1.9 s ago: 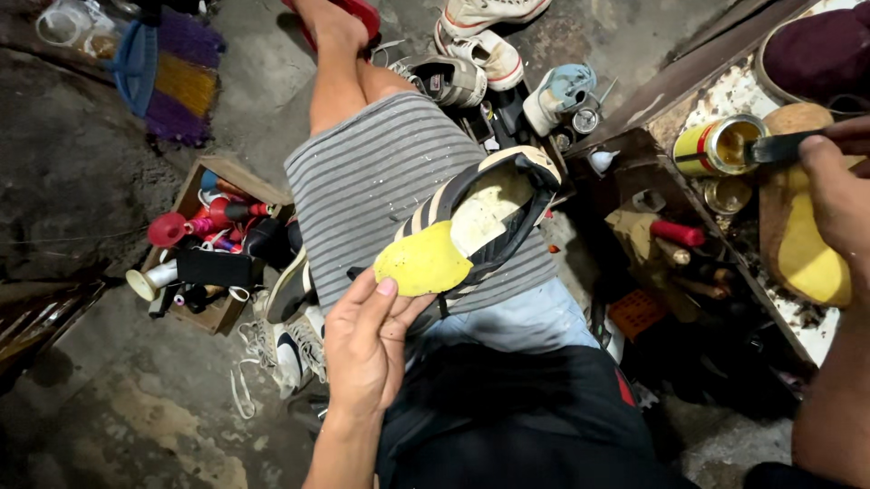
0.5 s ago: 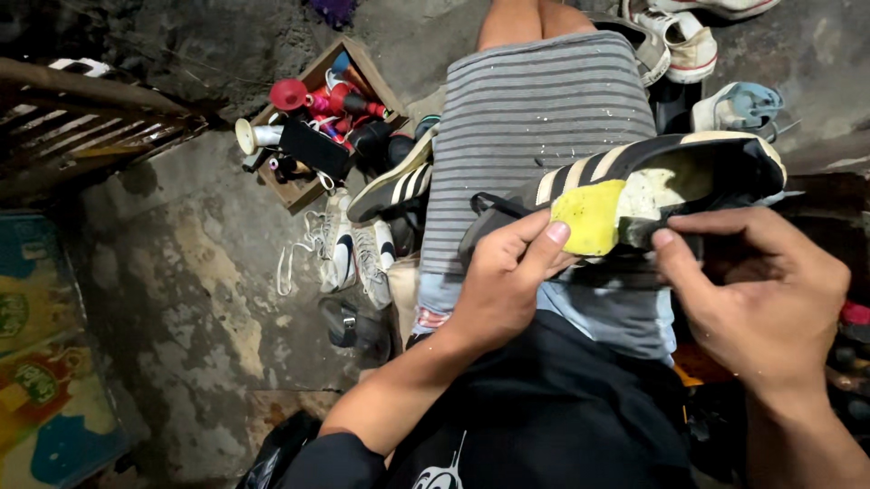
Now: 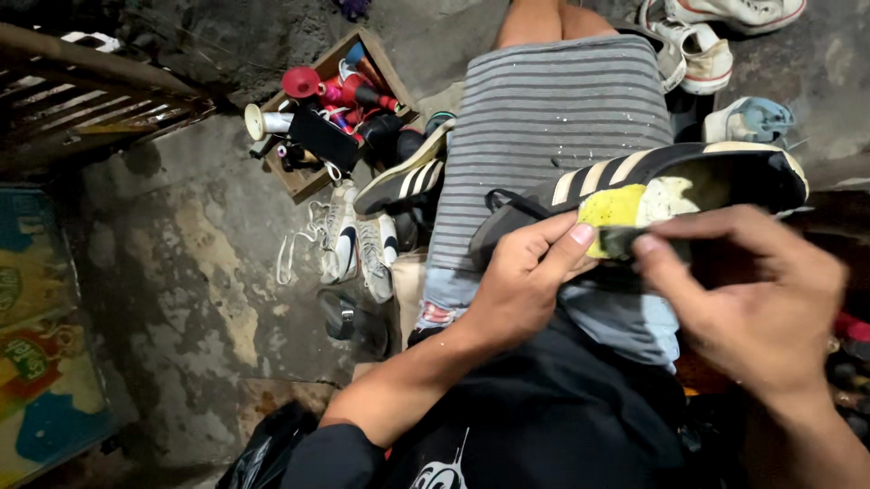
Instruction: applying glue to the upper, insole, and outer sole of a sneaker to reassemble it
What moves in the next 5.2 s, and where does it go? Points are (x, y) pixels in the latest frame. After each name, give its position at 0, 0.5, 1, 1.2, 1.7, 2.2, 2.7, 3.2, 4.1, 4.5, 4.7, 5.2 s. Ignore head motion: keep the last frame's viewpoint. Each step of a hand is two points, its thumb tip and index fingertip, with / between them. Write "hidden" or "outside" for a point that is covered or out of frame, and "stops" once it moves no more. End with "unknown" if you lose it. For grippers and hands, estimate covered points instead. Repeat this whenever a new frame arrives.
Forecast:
black striped sneaker with yellow tongue lining: (644, 206) (634, 207) (629, 210) (629, 210) (626, 209) (620, 208) (631, 204) (653, 206) (655, 204) (663, 203) (658, 202) (634, 181)
flat dark glue spatula: (631, 243) (601, 264) (627, 245) (607, 244) (634, 216) (562, 253) (634, 226) outside outside outside outside (651, 188)
left hand: (589, 230)/(619, 232) (578, 223)/(589, 244) (583, 227)/(609, 231) (562, 219)/(588, 224) (512, 201)/(582, 206) (559, 215)/(588, 214) (557, 214)/(587, 205) (544, 214)/(567, 196) (556, 222)/(556, 214) (561, 223)/(552, 219) (569, 223)/(561, 217) (588, 226)/(581, 223)
right hand: (645, 237)/(661, 229) (618, 306)/(619, 285) (642, 240)/(654, 238) (621, 238)/(636, 235) (639, 236)/(654, 222) (563, 299)/(570, 282) (648, 230)/(656, 223) outside outside outside outside (659, 182)/(674, 165)

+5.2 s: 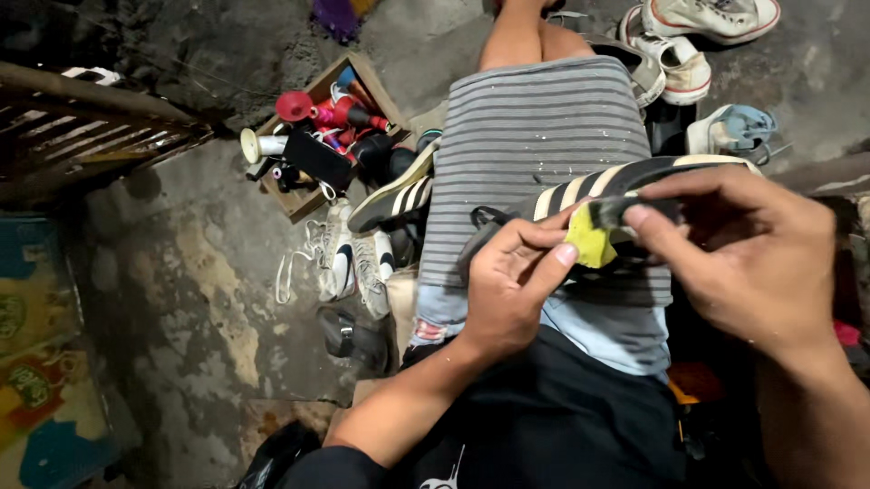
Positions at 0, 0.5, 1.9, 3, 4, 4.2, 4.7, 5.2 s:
black striped sneaker with yellow tongue lining: (612, 206) (605, 207) (619, 214) (626, 215) (622, 212) (619, 214) (624, 211) (639, 211)
flat dark glue spatula: (628, 213) (615, 215) (573, 250) (578, 236) (636, 234) (612, 241) (687, 276) outside
left hand: (569, 251)/(563, 248) (565, 248)/(560, 228) (538, 225)/(546, 201) (550, 223)/(547, 205) (543, 211)/(546, 201) (573, 244)/(564, 222) (561, 227)/(542, 223) (548, 233)/(538, 232)
right hand: (635, 207)/(649, 191) (628, 208)/(647, 195) (579, 299)/(587, 285) (578, 281)/(583, 269) (639, 244)/(656, 258) (615, 256)/(632, 262) (695, 296)/(711, 291) outside

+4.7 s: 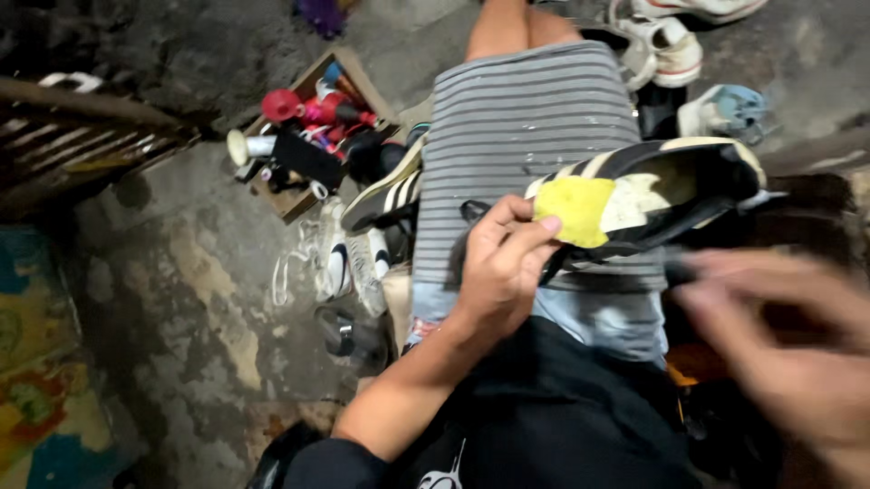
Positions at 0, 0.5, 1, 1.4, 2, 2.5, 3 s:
black striped sneaker with yellow tongue lining: (614, 204) (630, 203) (625, 206) (627, 208) (625, 204) (630, 193) (629, 195)
flat dark glue spatula: (680, 269) outside outside outside (717, 250) (633, 202) (622, 201)
left hand: (552, 223)/(532, 219) (538, 229)/(528, 229) (536, 230)/(524, 227) (541, 235)/(531, 232) (549, 237)/(531, 233) (566, 246)/(547, 245) (564, 249)/(548, 246)
right hand: (688, 288)/(705, 283) outside outside outside (746, 262)/(765, 244) (639, 228)/(644, 225) (634, 224)/(639, 217)

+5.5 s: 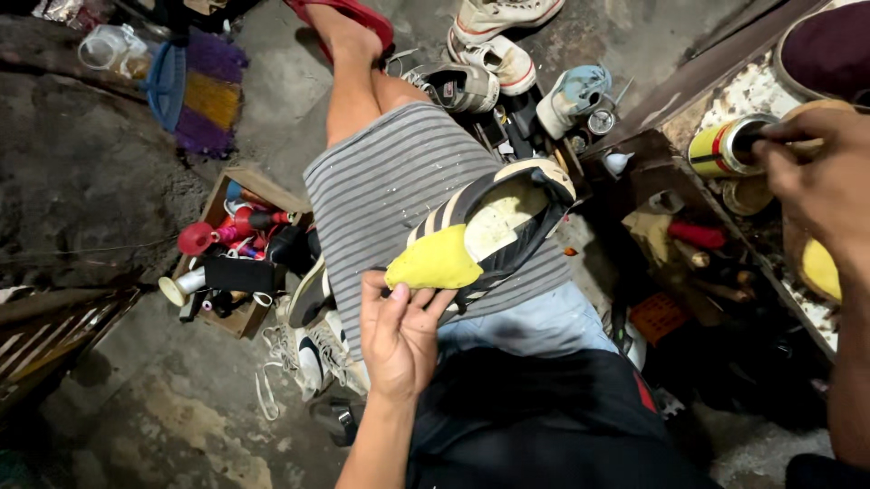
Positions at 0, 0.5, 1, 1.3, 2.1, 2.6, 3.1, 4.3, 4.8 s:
black striped sneaker with yellow tongue lining: (473, 236) (475, 237) (477, 241) (471, 236) (473, 240) (470, 239) (468, 239) (456, 236) (421, 265)
flat dark glue spatula: (756, 136) (806, 142) (673, 216) (483, 259) (485, 260) (478, 259) (482, 283) (466, 243) (443, 273)
left hand: (405, 289)/(390, 285) (408, 293)/(392, 286) (407, 291)/(395, 285) (404, 282)/(393, 278) (405, 288)/(395, 281) (403, 287)/(392, 282) (404, 289)/(391, 283) (408, 294)/(396, 286) (424, 313)/(409, 312)
right hand: (766, 141)/(766, 138) (832, 133)/(833, 161) (709, 207)/(695, 189) (512, 254)/(496, 250) (547, 258)/(502, 254) (535, 258)/(493, 254) (544, 276)/(496, 275) (482, 238)/(485, 225) (458, 271)/(455, 256)

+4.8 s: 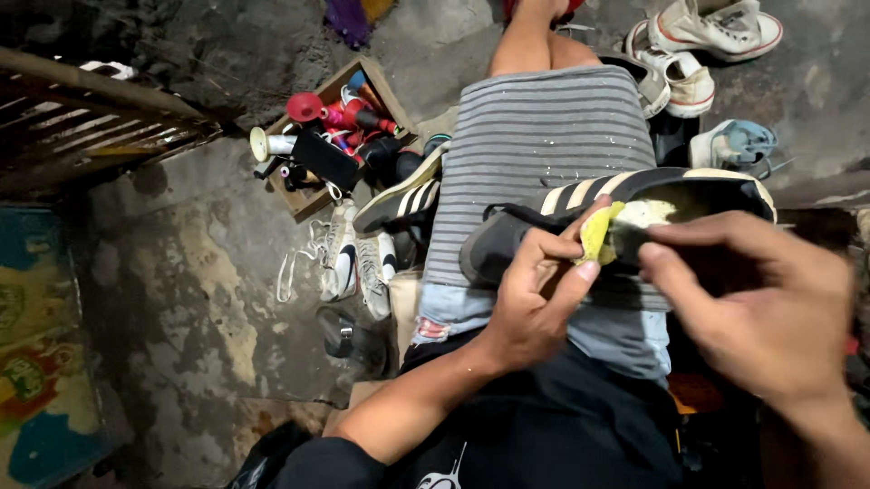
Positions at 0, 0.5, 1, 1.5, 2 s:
black striped sneaker with yellow tongue lining: (618, 223) (616, 233) (629, 224) (615, 229) (588, 229)
flat dark glue spatula: (631, 240) (633, 246) (606, 258) outside outside
left hand: (590, 268)/(579, 260) (591, 269)/(583, 266) (543, 237)/(534, 233) (491, 248)/(475, 237) (554, 296)/(515, 205)
right hand: (650, 246)/(656, 230) (654, 254)/(660, 250) (631, 279)/(636, 274) outside outside

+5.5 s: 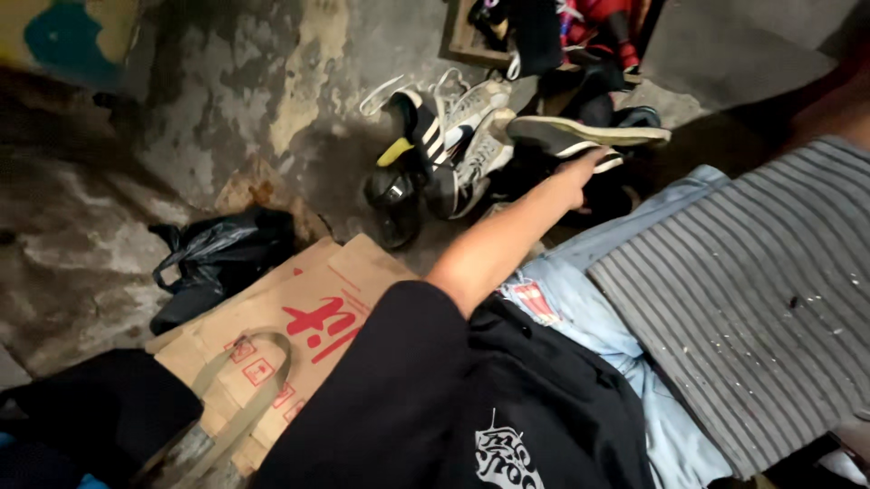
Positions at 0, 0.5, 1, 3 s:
black striped sneaker with loose sole: (585, 140) (567, 152) (830, 238) outside
left hand: (612, 147)/(581, 170) (567, 154)/(543, 159) (648, 143)/(647, 108) (744, 463)/(778, 384)

